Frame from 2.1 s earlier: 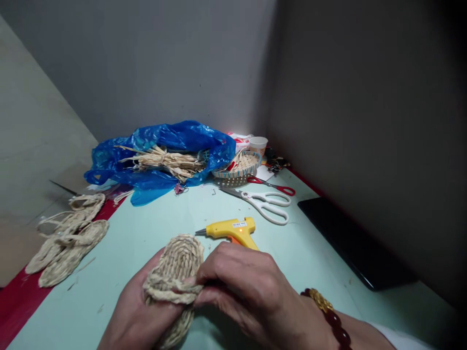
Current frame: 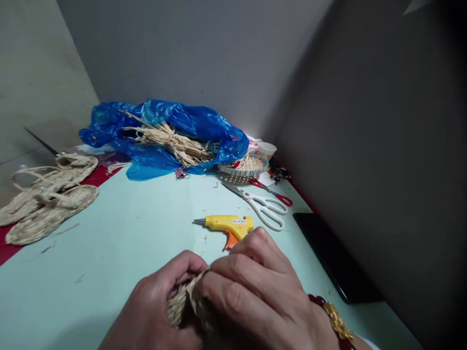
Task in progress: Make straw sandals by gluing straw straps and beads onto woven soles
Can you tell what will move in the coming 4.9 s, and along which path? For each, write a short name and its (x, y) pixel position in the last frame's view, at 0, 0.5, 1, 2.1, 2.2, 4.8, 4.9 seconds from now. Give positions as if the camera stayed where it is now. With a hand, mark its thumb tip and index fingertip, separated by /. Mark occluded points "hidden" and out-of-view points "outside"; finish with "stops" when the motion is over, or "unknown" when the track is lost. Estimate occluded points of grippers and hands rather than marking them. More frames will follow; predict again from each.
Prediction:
woven straw sandal with braided straps: (187, 299) (189, 303) (186, 293) (187, 272) (188, 269) stops
right hand: (219, 292)/(196, 285) (210, 285)/(208, 289) (212, 286)/(196, 291) (198, 293)/(192, 283) (200, 292)/(193, 280) (213, 273)/(202, 275) (214, 271)/(203, 275)

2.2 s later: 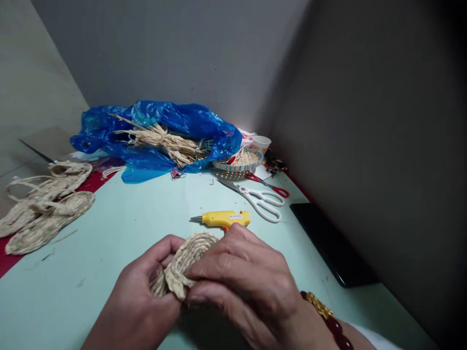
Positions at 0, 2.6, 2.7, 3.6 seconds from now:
woven straw sandal with braided straps: (182, 266) (178, 267) (178, 266) (171, 262)
right hand: (192, 287)/(186, 276) (207, 268)/(197, 271) (207, 266)/(197, 270) (201, 278)/(192, 268)

